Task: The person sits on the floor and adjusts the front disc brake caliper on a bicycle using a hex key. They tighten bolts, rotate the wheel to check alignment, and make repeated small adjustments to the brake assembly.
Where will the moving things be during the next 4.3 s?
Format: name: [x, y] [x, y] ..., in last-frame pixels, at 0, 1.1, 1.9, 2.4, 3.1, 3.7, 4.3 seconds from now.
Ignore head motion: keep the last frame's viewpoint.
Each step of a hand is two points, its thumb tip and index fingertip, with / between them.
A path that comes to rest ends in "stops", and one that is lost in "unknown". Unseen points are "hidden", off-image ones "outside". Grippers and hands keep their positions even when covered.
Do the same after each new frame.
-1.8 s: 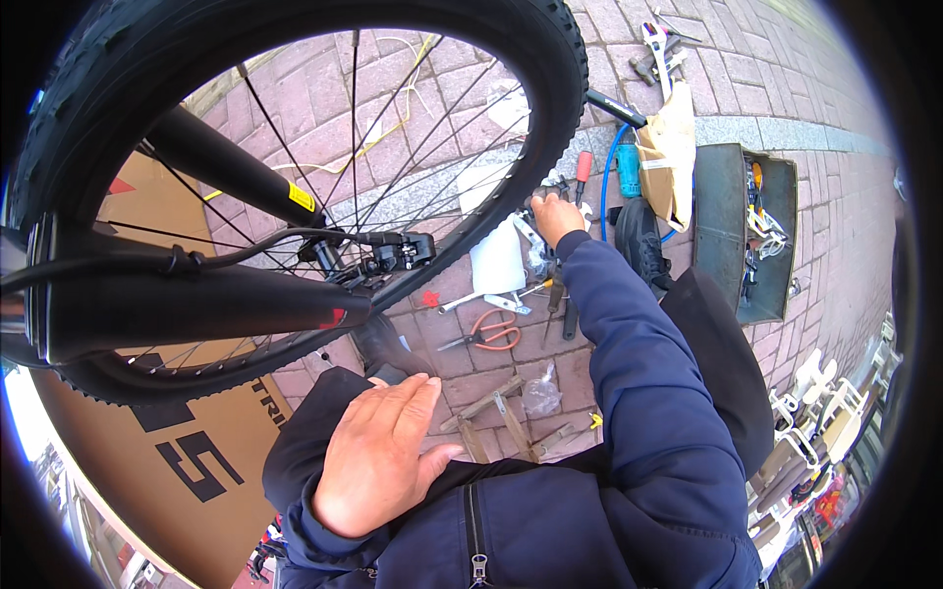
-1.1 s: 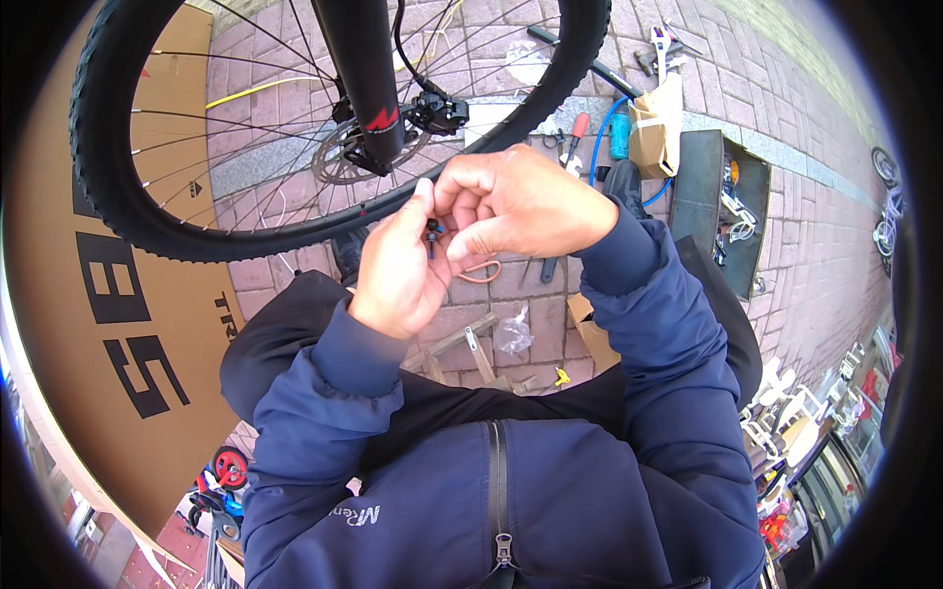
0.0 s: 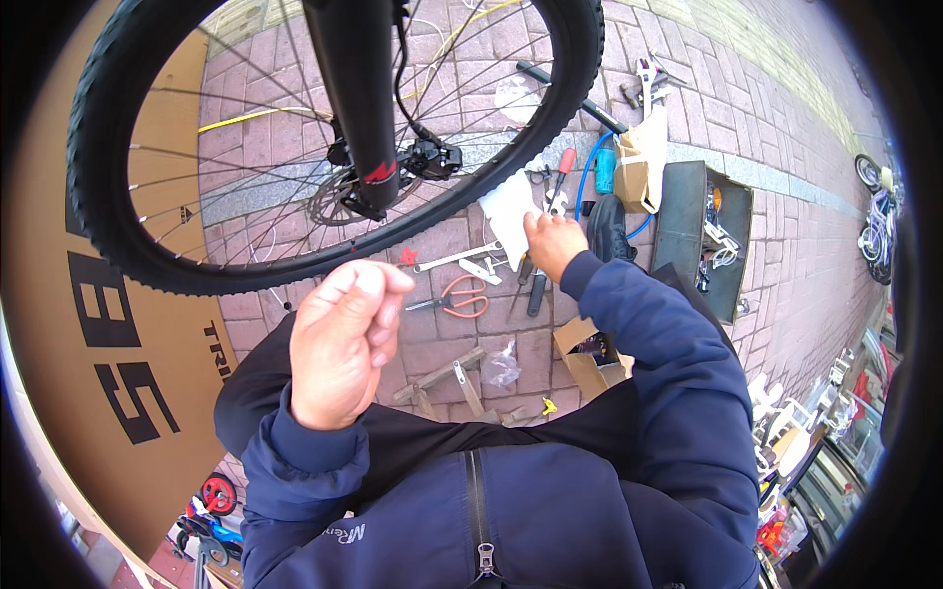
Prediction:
silver L-shaped hex key: hidden hidden hidden hidden [464, 246] [403, 288] [389, 287]
left hand: [365, 268]/[401, 284] [158, 315]/[190, 337] [419, 284]/[439, 271] [441, 289]/[461, 276] [475, 259]/[470, 280] [422, 308]/[439, 323] [401, 299]/[420, 321]
right hand: [537, 237]/[532, 217] [566, 233]/[568, 230] [528, 150]/[533, 149] [548, 158]/[553, 157] [499, 301]/[505, 295] [665, 429]/[653, 436] [655, 424]/[643, 431]

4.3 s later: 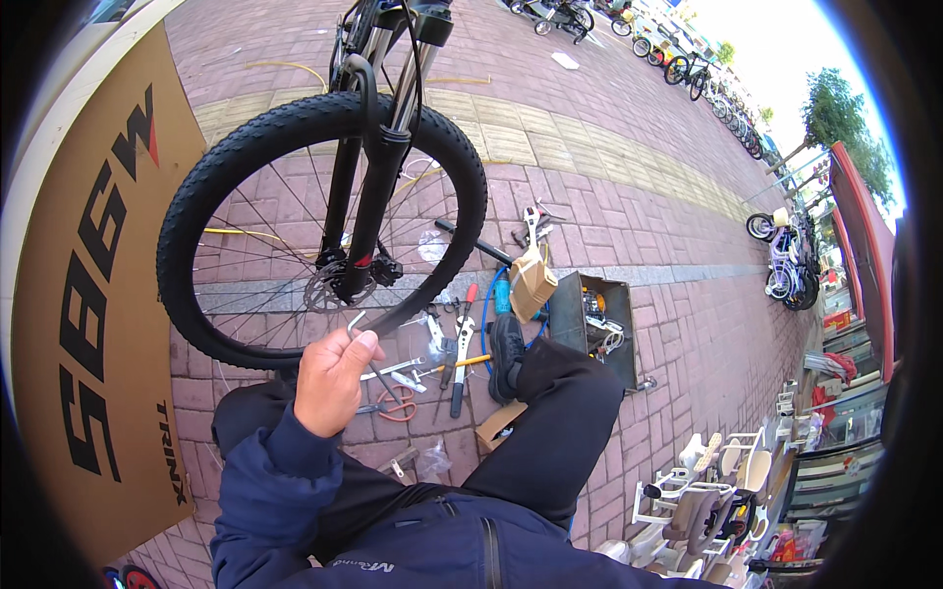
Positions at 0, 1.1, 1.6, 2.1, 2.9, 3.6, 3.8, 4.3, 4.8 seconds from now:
silver L-shaped hex key: [358, 333] [375, 316] [403, 272] [392, 269] [392, 262] stops
left hand: [367, 337]/[375, 362] [389, 330]/[380, 335] [381, 311]/[383, 323] [381, 319]/[382, 326] [390, 294]/[395, 294] [384, 289]/[389, 289] [384, 289]/[388, 292] [389, 288]/[389, 290] [392, 288]/[391, 290]
right hand: [594, 498]/[585, 508] [378, 313]/[370, 332] [391, 289]/[400, 257] [382, 282]/[382, 262] [387, 282]/[391, 253] [390, 276]/[394, 261] [393, 275]/[393, 256] stops

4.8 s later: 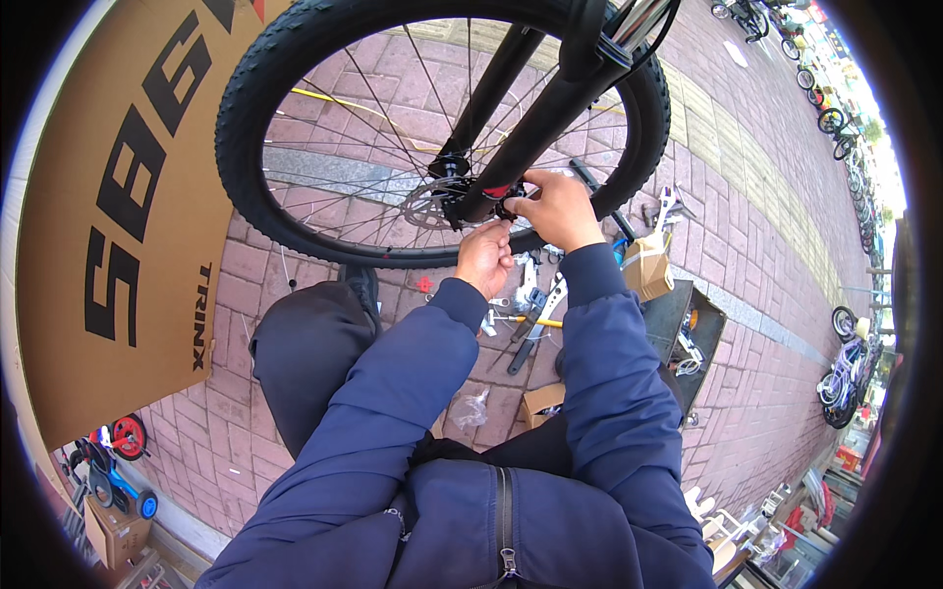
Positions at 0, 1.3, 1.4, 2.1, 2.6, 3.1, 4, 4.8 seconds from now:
left hand: [507, 220]/[505, 222] [592, 343]/[574, 351] [588, 350]/[568, 359] [611, 365]/[597, 360] [610, 370]/[605, 360] [584, 333]/[562, 345] [457, 248]/[468, 243] [469, 210]/[468, 208]
right hand: [512, 206]/[523, 182] [536, 231]/[534, 204] [539, 226]/[532, 204] [520, 175]/[515, 161] [509, 162]/[504, 154] [535, 230]/[527, 215] [498, 200]/[498, 181] [492, 201]/[496, 178]

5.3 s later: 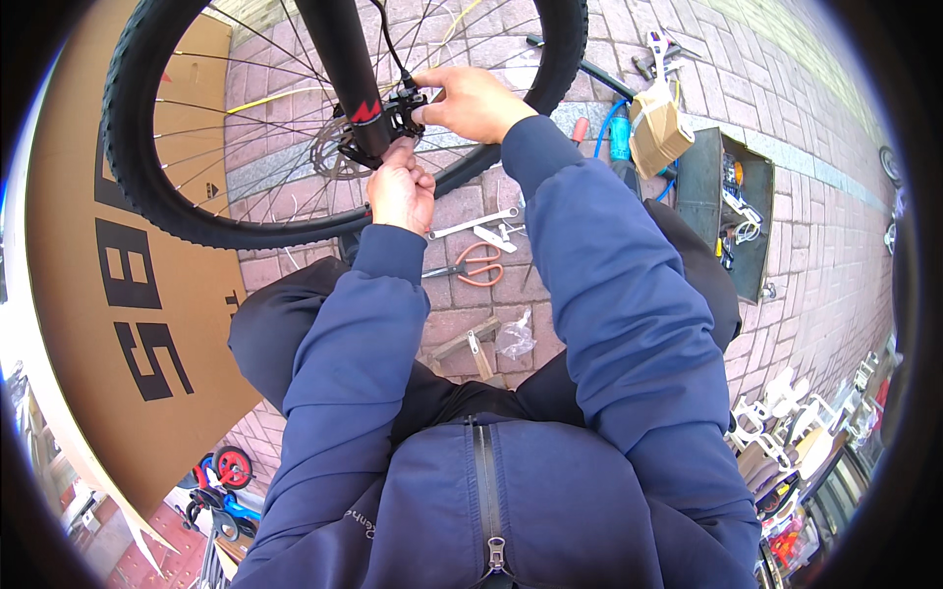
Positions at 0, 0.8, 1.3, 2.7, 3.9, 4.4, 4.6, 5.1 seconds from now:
silver L-shaped hex key: [435, 97] [445, 94] [438, 92] [450, 91] [450, 102] [446, 107] [449, 114] [439, 127]
left hand: [407, 140]/[406, 138] [418, 137]/[418, 136] [408, 131]/[417, 137] [424, 136]/[428, 134] [381, 140]/[387, 113] [376, 135]/[392, 106] stops
right hand: [418, 117]/[416, 80] [432, 113]/[429, 78] [422, 111]/[422, 83] [439, 110]/[424, 84] [437, 120]/[434, 93] [433, 123]/[430, 98] [436, 131]/[433, 100] [435, 133]/[440, 104]

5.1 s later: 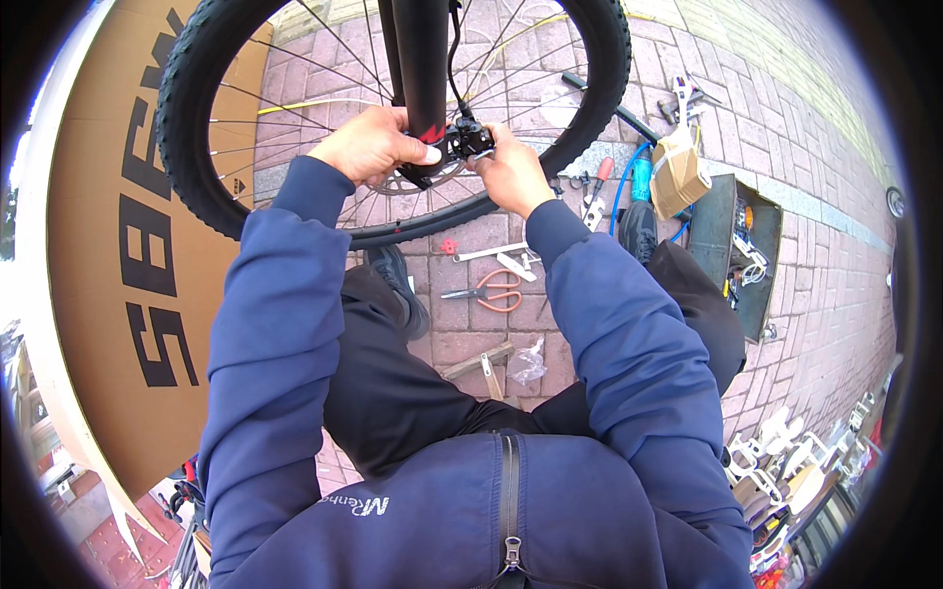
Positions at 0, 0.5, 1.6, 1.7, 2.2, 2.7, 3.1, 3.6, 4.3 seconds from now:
silver L-shaped hex key: [480, 155] [486, 146] [479, 150] [482, 151] [485, 158] [486, 156] [488, 157] [499, 132] [473, 156]
left hand: [433, 155]/[444, 128] [437, 153]/[437, 138] [446, 197]/[457, 189] [467, 208]/[478, 198] [460, 168]/[474, 181] [463, 181]/[471, 180] [459, 159]/[477, 161] [464, 157]/[481, 157] [464, 165]/[476, 161]
right hand: [476, 160]/[483, 132] [473, 155]/[478, 125] [472, 161]/[467, 134] [477, 163]/[468, 133] [483, 168]/[465, 137] [480, 171]/[475, 127] [482, 173]/[473, 129] [490, 137]/[489, 132] [467, 155]/[473, 147]

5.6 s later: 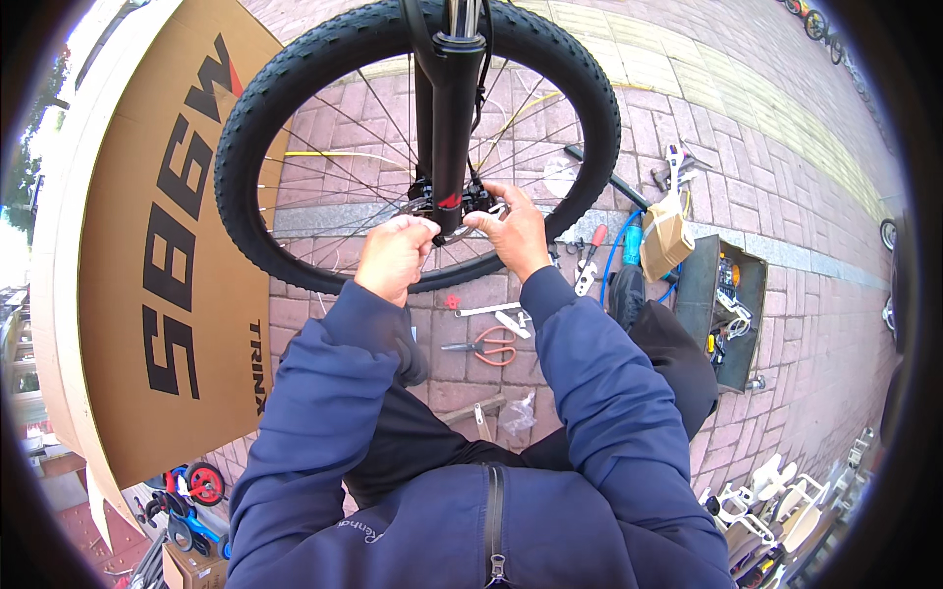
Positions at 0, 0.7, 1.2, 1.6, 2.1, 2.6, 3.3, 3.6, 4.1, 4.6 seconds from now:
silver L-shaped hex key: [479, 219] [519, 209] [504, 204] [505, 223] [487, 226] [490, 227] [489, 216] [488, 218] [488, 220] [509, 224]
left hand: [435, 222]/[437, 228] [428, 171]/[443, 166] [451, 215]/[455, 186] [454, 214]/[461, 184] [453, 213]/[460, 181] [457, 210]/[458, 187] [451, 213]/[460, 178] [449, 214]/[455, 183] [450, 214]/[460, 182] [453, 212]/[464, 192]
right hand: [469, 217]/[488, 185] [506, 207]/[516, 195] [490, 202]/[492, 193] [493, 221]/[492, 215] [483, 224]/[478, 223] [486, 229]/[481, 226] [479, 217]/[481, 206] [478, 218]/[479, 209] [477, 216]/[476, 209] [504, 225]/[506, 223]

